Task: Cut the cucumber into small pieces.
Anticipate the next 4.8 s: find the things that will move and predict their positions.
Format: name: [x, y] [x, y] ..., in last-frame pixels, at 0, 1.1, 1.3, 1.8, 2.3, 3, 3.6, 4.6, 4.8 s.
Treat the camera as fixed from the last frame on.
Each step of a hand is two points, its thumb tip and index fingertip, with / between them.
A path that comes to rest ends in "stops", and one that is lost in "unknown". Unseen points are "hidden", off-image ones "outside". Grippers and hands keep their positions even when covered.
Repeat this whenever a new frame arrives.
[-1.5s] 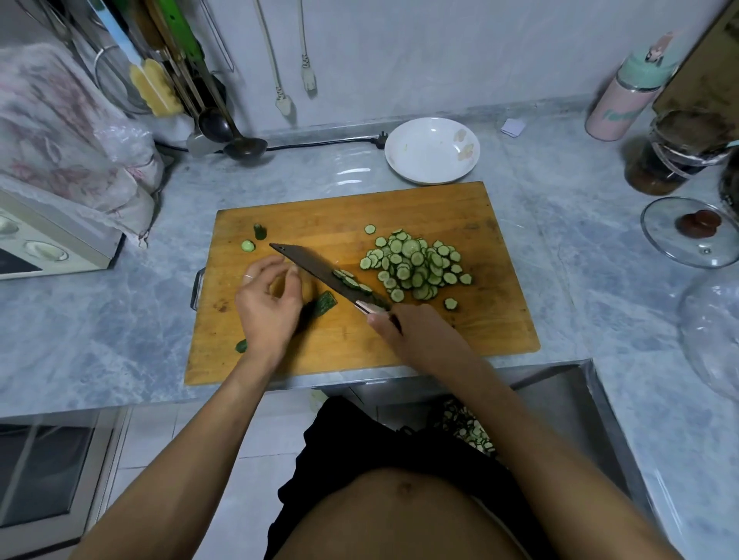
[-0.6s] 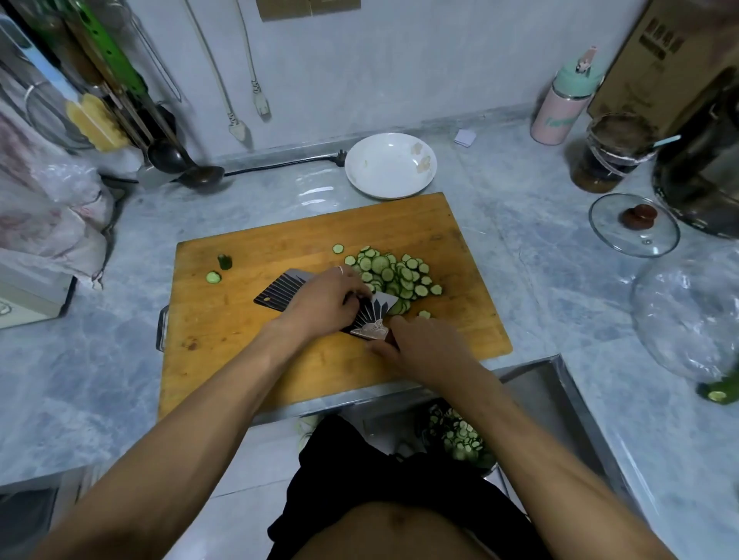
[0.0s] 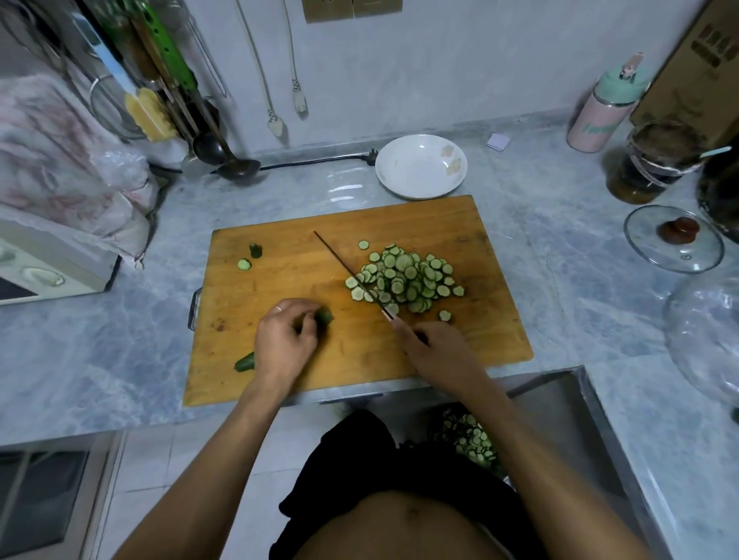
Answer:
patterned kitchen cleaver: [352, 275] [292, 299] [289, 301] [291, 295] [298, 284] [286, 295] [289, 292] [283, 301] [282, 299]
green cucumber: [285, 341] [266, 345] [266, 346] [267, 345] [268, 342] [266, 342] stops
left hand: [308, 315]/[320, 304] [304, 329]/[310, 315] [304, 329]/[310, 319] [305, 332]/[308, 319] [306, 329]/[308, 315] [303, 333]/[306, 321] stops
right hand: [391, 320]/[416, 355] [333, 340]/[355, 385] [328, 341]/[353, 387] [325, 328]/[346, 375] [331, 318]/[348, 361] [324, 330]/[348, 374] [323, 324]/[342, 369] [325, 334]/[345, 383] [323, 329]/[343, 379]

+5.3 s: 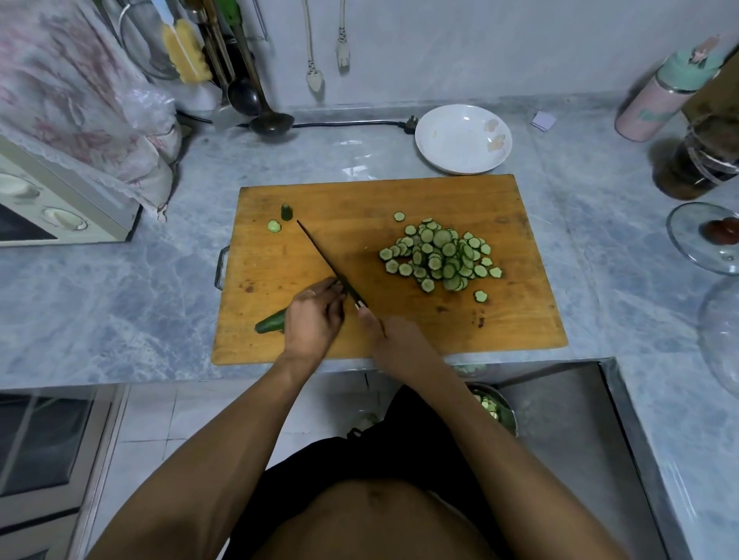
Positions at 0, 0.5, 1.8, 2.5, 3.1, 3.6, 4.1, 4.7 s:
patterned kitchen cleaver: [331, 267] [358, 265] [349, 262] [327, 269] [353, 265] [333, 270] [326, 265] [339, 263]
right hand: [360, 306]/[370, 352] [389, 291]/[404, 340] [378, 291]/[391, 345] [365, 305]/[392, 354] [380, 290]/[392, 343] [371, 305]/[397, 357] [363, 301]/[385, 352] [369, 289]/[386, 343]

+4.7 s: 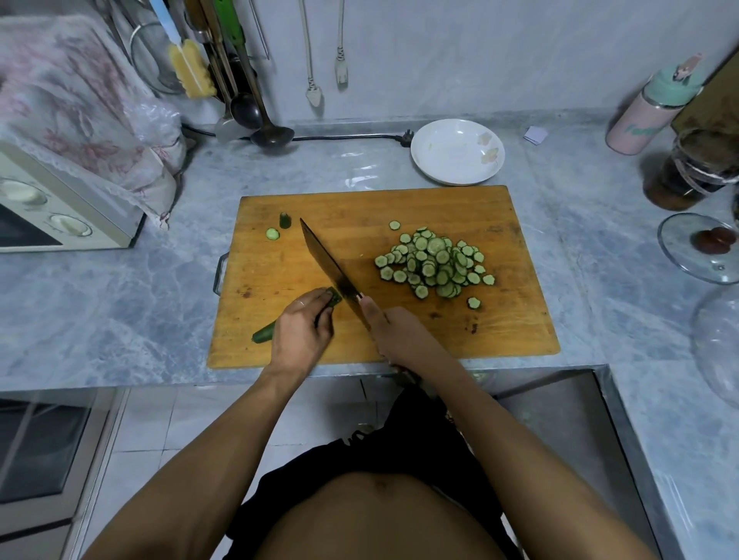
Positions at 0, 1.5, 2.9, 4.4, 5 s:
patterned kitchen cleaver: [331, 267] [319, 265] [313, 270] [319, 271] [324, 277]
right hand: [361, 292]/[377, 346] [352, 298]/[371, 345] [344, 307]/[359, 354] [353, 303]/[366, 351] [364, 311]/[390, 360]

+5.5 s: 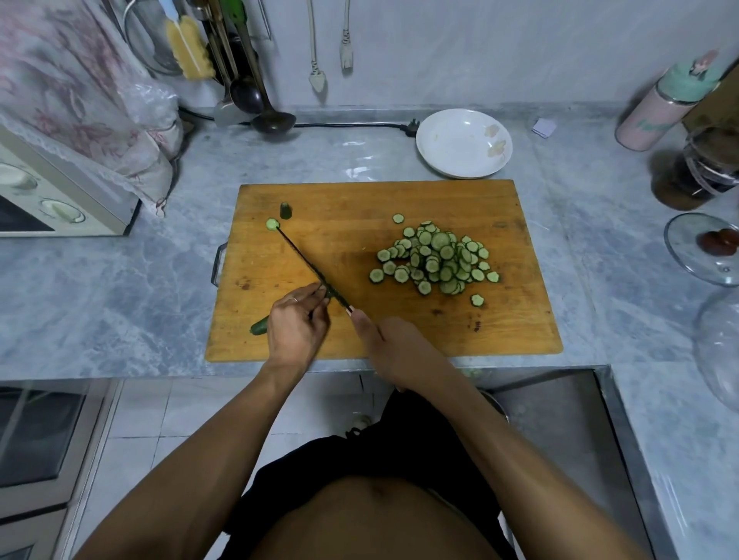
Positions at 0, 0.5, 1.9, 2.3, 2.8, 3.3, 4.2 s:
patterned kitchen cleaver: [315, 271] [320, 264] [390, 284] [378, 283] [376, 284] [376, 286] [380, 266]
left hand: [319, 306]/[323, 292] [319, 306]/[323, 292] [370, 266]/[373, 255] [373, 251]/[376, 248] [379, 251]/[384, 244] [408, 271]/[406, 254] [307, 230]/[314, 226]
right hand: [353, 309]/[376, 358] [353, 298]/[364, 350] [413, 321]/[444, 323] [405, 318]/[438, 316] [402, 321]/[438, 322] [398, 320]/[434, 321] [411, 310]/[445, 334]

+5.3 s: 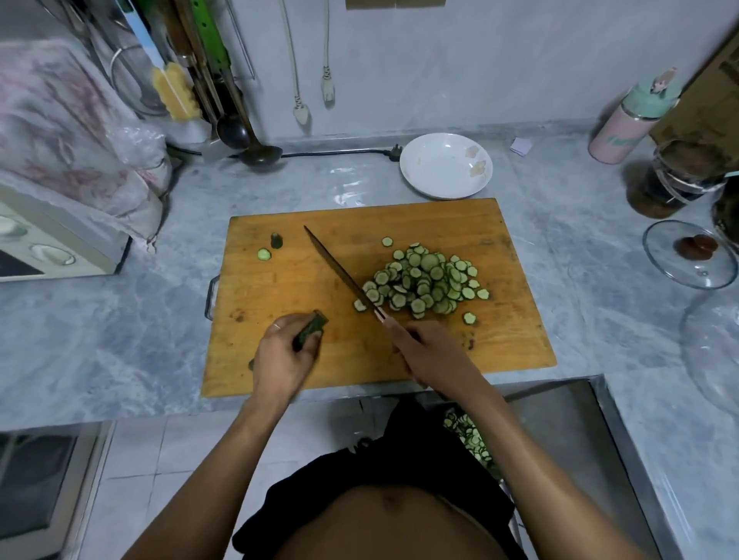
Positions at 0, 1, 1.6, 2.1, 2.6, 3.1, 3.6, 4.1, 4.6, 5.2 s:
patterned kitchen cleaver: [345, 275] [306, 310] [306, 305] [308, 308] [307, 316] [300, 306] [311, 300] [304, 313] [303, 310] [324, 299]
right hand: [384, 319]/[400, 358] [351, 338]/[371, 389] [345, 338]/[358, 381] [350, 341]/[374, 388] [353, 355]/[377, 398] [337, 338]/[354, 383] [347, 332]/[365, 379] [348, 349]/[370, 393] [346, 343]/[370, 389] [361, 326]/[381, 372]

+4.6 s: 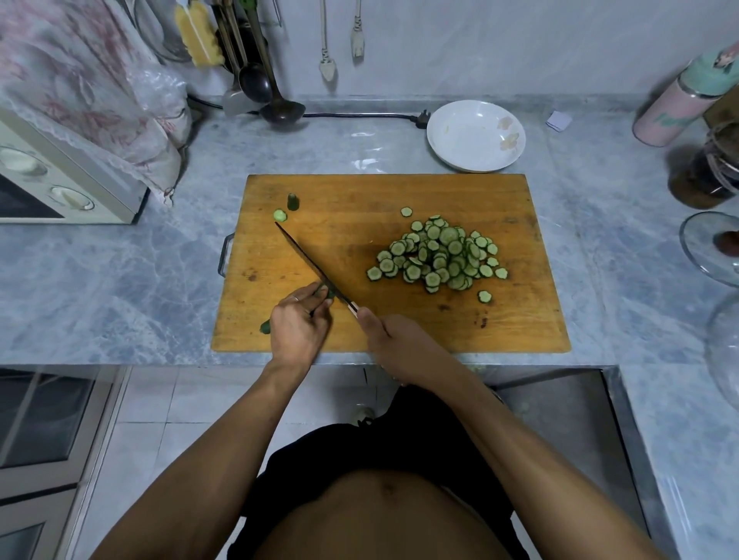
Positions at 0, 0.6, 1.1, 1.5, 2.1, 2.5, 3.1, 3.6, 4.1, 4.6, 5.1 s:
patterned kitchen cleaver: [316, 269] [338, 261] [369, 281] [391, 300] [372, 294] [365, 268] [328, 276] [335, 275] [327, 289] [334, 284] [325, 277]
left hand: [322, 305]/[324, 292] [323, 303]/[324, 287] [372, 296]/[379, 288] [389, 279]/[409, 274] [353, 270]/[375, 259] [318, 307]/[317, 290] [322, 304]/[320, 290] [322, 308]/[325, 297] [322, 308]/[328, 298] [320, 311]/[328, 298] [320, 314]/[328, 304]
right hand: [358, 306]/[378, 354] [373, 291]/[390, 339] [395, 316]/[428, 315] [408, 333]/[439, 320] [395, 330]/[423, 332] [402, 316]/[426, 353] [366, 314]/[381, 361] [374, 298]/[390, 354] [369, 322]/[390, 372] [374, 314]/[394, 368] [361, 306]/[381, 359]

